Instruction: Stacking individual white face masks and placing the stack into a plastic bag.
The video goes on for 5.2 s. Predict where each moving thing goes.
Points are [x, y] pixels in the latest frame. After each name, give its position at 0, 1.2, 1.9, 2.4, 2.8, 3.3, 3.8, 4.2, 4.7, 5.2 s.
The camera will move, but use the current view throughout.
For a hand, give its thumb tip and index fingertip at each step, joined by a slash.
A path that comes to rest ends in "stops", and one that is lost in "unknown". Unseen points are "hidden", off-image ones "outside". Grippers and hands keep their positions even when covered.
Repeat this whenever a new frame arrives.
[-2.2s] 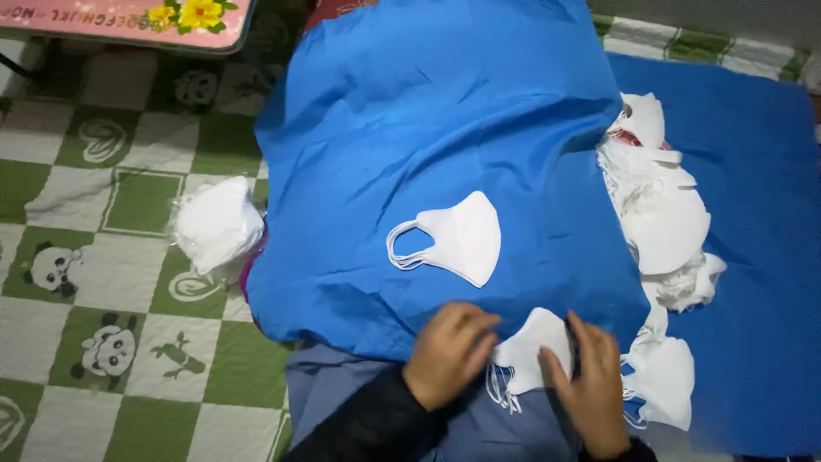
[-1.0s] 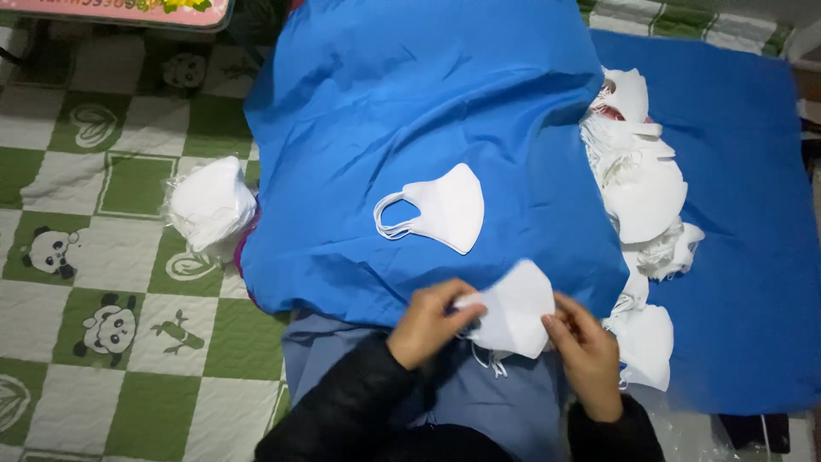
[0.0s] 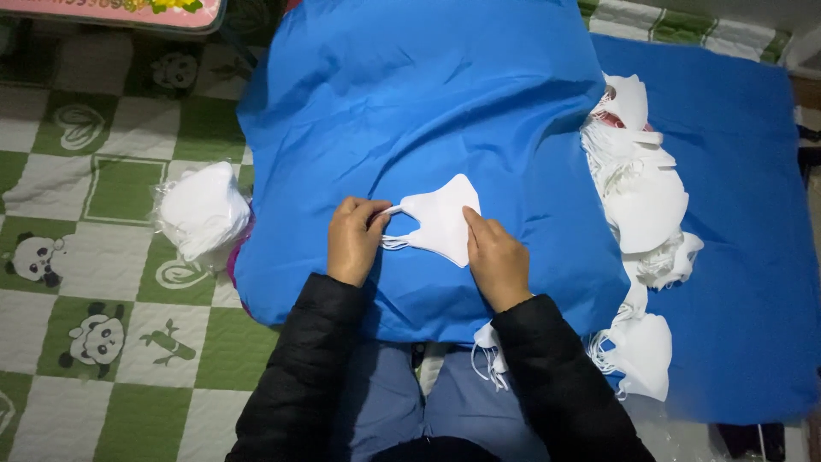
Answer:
white face mask: [490, 344] [525, 334] [522, 333] [488, 274] [447, 225] [446, 224] [445, 223] [446, 221] stops
white face mask: hidden hidden hidden [497, 344] [497, 344] [497, 344] [497, 344] [497, 344] [497, 344] [511, 325]
left hand: [386, 219]/[389, 207] [490, 348]/[492, 332] [496, 355]/[491, 324] [448, 267]/[446, 255] [394, 214]/[394, 198] [394, 220]/[397, 206] [396, 222]/[394, 209] [399, 223]/[391, 205] [476, 365]/[467, 326] [477, 344]/[472, 318]
right hand: [474, 228]/[465, 207] [541, 345]/[560, 321] [546, 353]/[552, 342] [520, 297]/[526, 270] [481, 234]/[473, 214] [481, 238]/[473, 216] [481, 236]/[474, 214] [486, 240]/[481, 215] [547, 352]/[560, 330] [535, 349]/[546, 306]

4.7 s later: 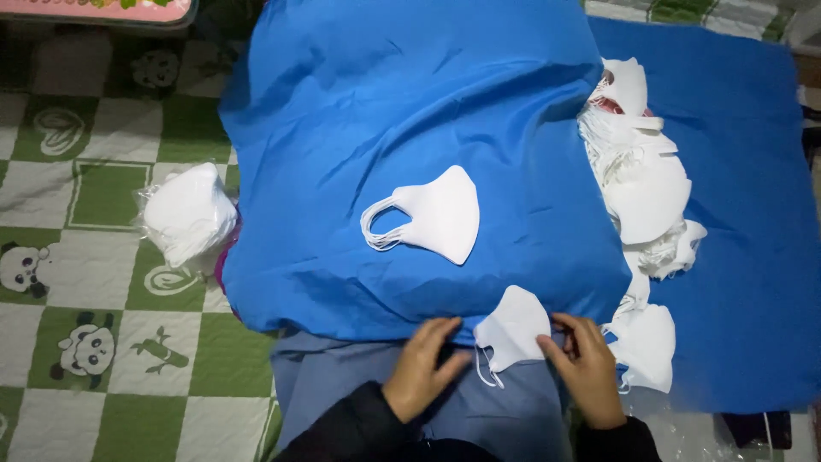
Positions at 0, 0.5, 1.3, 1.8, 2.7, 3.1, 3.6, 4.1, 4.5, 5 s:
white face mask: [514, 327] [499, 318] [437, 212] stops
bunch of white face masks: hidden hidden hidden hidden [636, 276] [632, 283] [641, 294] [703, 311] [524, 298] [524, 303]
left hand: [468, 359]/[458, 320] [468, 338]/[463, 311] [379, 217]/[381, 194] [379, 218]/[383, 200] [370, 218]/[354, 194] [371, 219]/[357, 195] [375, 220]/[361, 197] [375, 227]/[360, 202] stops
right hand: [540, 342]/[553, 319] [527, 340]/[537, 296] [469, 223]/[465, 195] [467, 228]/[459, 198] [623, 280]/[650, 272] [620, 272]/[649, 266] [628, 327]/[640, 296] [715, 343]/[712, 320] [552, 307]/[563, 280] [551, 315]/[562, 283]

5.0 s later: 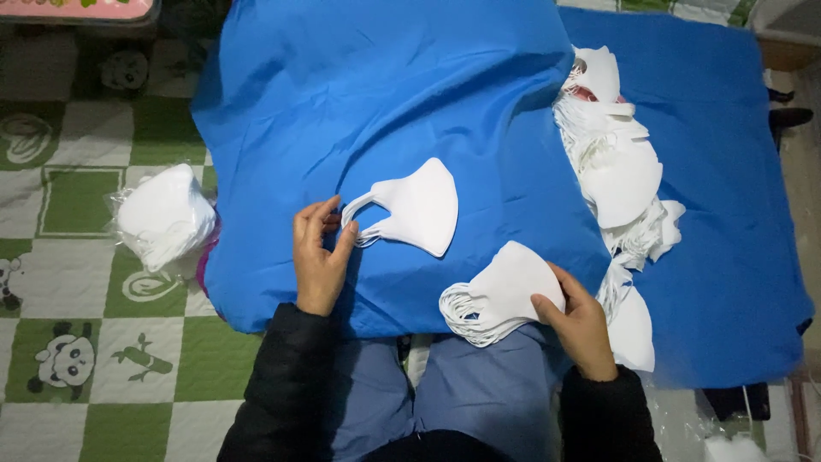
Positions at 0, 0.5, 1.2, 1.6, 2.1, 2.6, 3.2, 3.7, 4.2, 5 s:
bunch of white face masks: [508, 293] [516, 337] [514, 306] [519, 306] [509, 308] stops
left hand: [354, 224]/[338, 197] [479, 347]/[481, 271] [488, 319]/[494, 281] [494, 314]/[500, 277] [481, 312]/[479, 292] [477, 313]/[471, 298] [473, 315]/[477, 285] [474, 315]/[473, 297] [473, 318]/[480, 286] [478, 323]/[480, 292]
right hand: [534, 303]/[545, 271] [538, 350]/[551, 356] [525, 313]/[543, 285] [537, 313]/[553, 287] [528, 314]/[542, 289] [526, 327]/[532, 307] [515, 338]/[510, 319] [518, 342]/[507, 320] [505, 347]/[497, 332] [510, 350]/[501, 334]

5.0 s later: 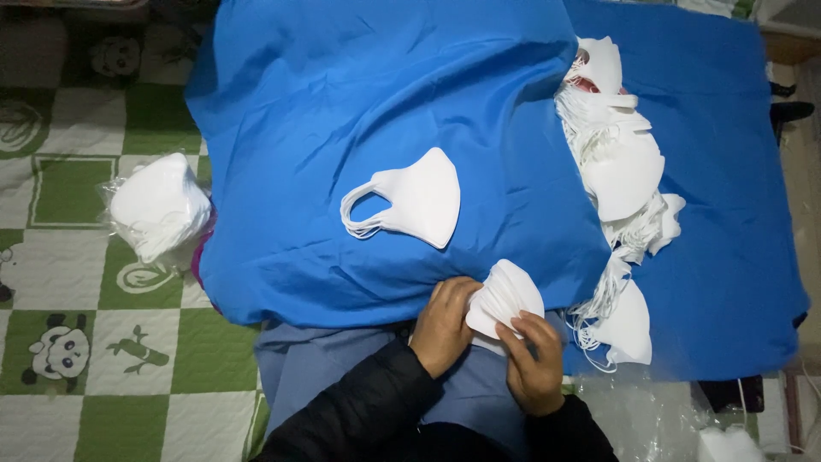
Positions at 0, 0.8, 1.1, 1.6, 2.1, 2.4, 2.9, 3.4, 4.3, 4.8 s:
bunch of white face masks: [503, 303] [504, 307] [504, 311] [507, 314] [507, 315] [506, 314] [507, 315] [508, 322] [493, 312] [493, 312]
white face mask: hidden hidden hidden hidden hidden hidden hidden [525, 291] [423, 192] [415, 194]
left hand: [475, 317]/[478, 285] [470, 312]/[494, 263] [471, 309]/[499, 269] [473, 311]/[499, 276] [481, 309]/[494, 287] [479, 308]/[500, 280] [478, 312]/[500, 271] [477, 319]/[497, 276] [367, 184]/[365, 169] [353, 193]/[359, 176]
right hand: [507, 344]/[498, 328] [513, 343]/[509, 321] [511, 342]/[512, 320] [554, 312]/[552, 296] [534, 294]/[531, 288] [537, 290]/[530, 286] [542, 298]/[536, 290] [551, 295]/[548, 276] [468, 193]/[470, 161] [457, 196]/[432, 177]

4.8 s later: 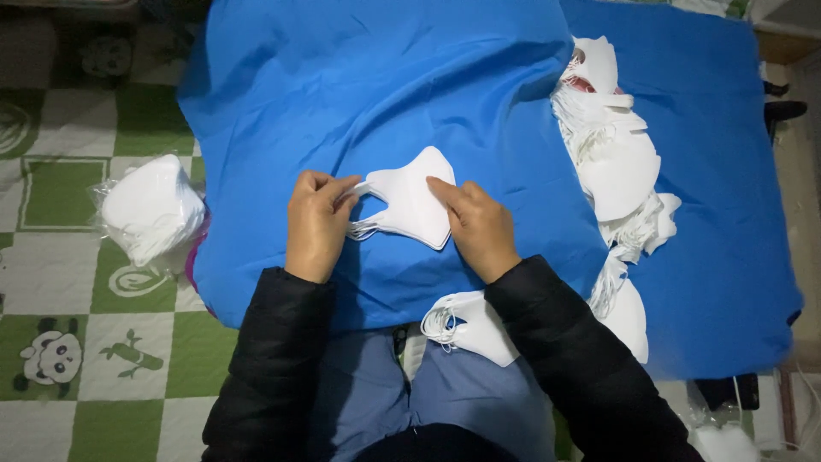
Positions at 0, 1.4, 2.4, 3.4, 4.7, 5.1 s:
small bunch of white face masks: [625, 317] hidden [641, 265] [498, 324] [501, 309] [503, 308]
left hand: [350, 197]/[355, 179] [351, 257]/[344, 230] [416, 303]/[418, 294] [498, 322]/[486, 305] [469, 307]/[476, 300] [481, 299]/[480, 295]
right hand: [455, 199]/[429, 179] [602, 260]/[609, 246] [647, 282]/[652, 255] [500, 330]/[473, 319] [524, 308]/[535, 295] [526, 307]/[539, 285]

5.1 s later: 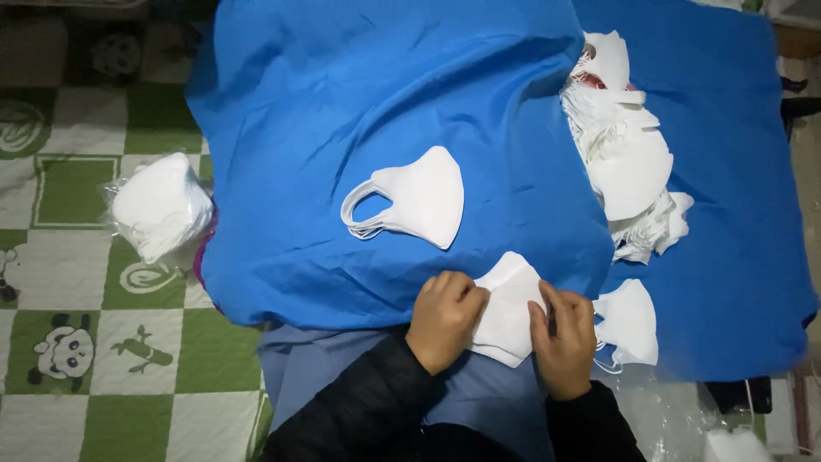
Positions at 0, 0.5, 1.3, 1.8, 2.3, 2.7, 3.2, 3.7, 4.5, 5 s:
white face mask: [507, 304] [510, 307] [502, 310] [508, 307] [493, 320] [470, 229] [412, 198] stops
white face mask: hidden hidden hidden hidden hidden [404, 359] [404, 359] [404, 359] [420, 314] [432, 282]
left hand: [484, 298]/[483, 295] [486, 304]/[488, 295] [496, 315]/[479, 297] [497, 327]/[492, 325] [471, 325]/[469, 318] [398, 251]/[393, 211] [354, 201]/[347, 189] [352, 206]/[342, 188] [425, 377]/[422, 369] [407, 270]/[409, 267]
right hand: [530, 307]/[544, 284] [530, 310]/[544, 286] [526, 311]/[537, 295] [532, 316]/[548, 288] [519, 315]/[511, 306] [507, 255]/[524, 210] [449, 206]/[440, 181] [445, 209]/[436, 188] [485, 272]/[478, 246] [465, 297]/[467, 249]

